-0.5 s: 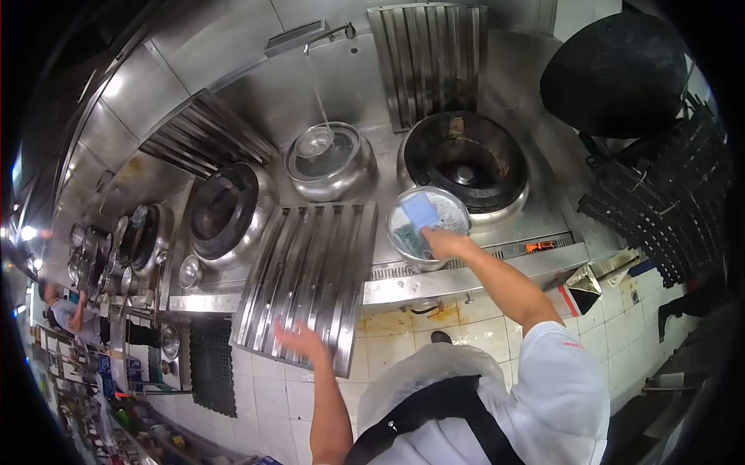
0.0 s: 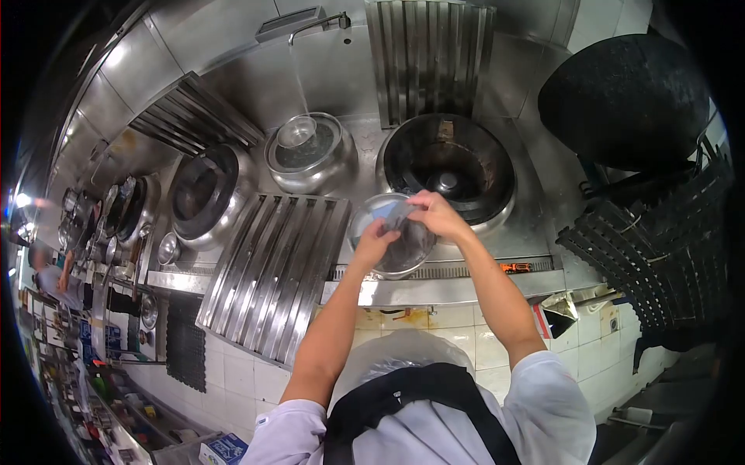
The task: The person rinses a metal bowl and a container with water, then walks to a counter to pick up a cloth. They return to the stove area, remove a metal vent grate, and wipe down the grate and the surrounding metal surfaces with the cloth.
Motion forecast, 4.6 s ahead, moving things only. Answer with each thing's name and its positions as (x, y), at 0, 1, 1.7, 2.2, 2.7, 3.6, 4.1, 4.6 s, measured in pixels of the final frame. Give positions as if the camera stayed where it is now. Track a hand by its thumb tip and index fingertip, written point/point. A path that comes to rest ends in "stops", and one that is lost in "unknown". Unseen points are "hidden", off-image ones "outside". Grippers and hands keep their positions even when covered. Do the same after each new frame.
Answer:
gray cleaning cloth: (402, 228) (389, 233) (389, 231) (395, 208) (374, 200) (206, 306) (189, 314) (236, 222)
left hand: (398, 233)/(395, 224) (375, 202)/(372, 203) (375, 215)/(371, 207) (383, 189)/(375, 194) (351, 196)/(368, 204) (197, 322)/(189, 320) (197, 322)/(211, 315) (208, 331)/(222, 325)
right hand: (411, 215)/(403, 205) (411, 207)/(408, 209) (423, 220)/(420, 203) (406, 171)/(397, 177) (378, 190)/(377, 173) (211, 309)/(205, 296) (193, 329)/(189, 321) (232, 231)/(232, 227)

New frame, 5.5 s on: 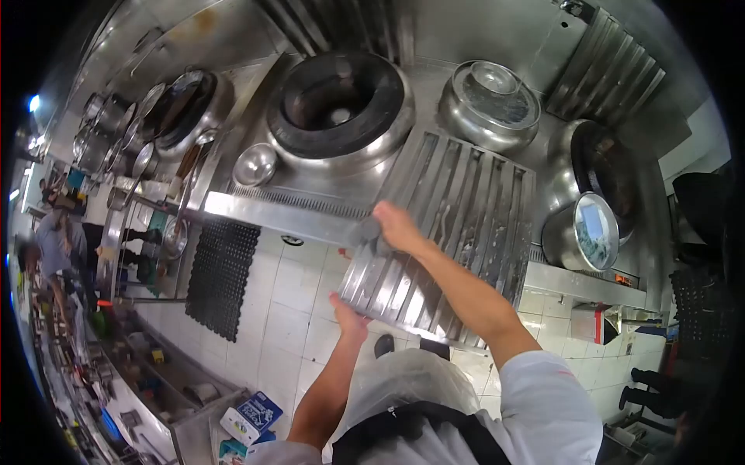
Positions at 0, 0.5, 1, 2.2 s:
gray cleaning cloth: (369, 234) (359, 263) (359, 291) (408, 224)
right hand: (373, 219)/(376, 216) (372, 271)/(371, 257) (375, 319)/(369, 309) (408, 243)/(405, 229)

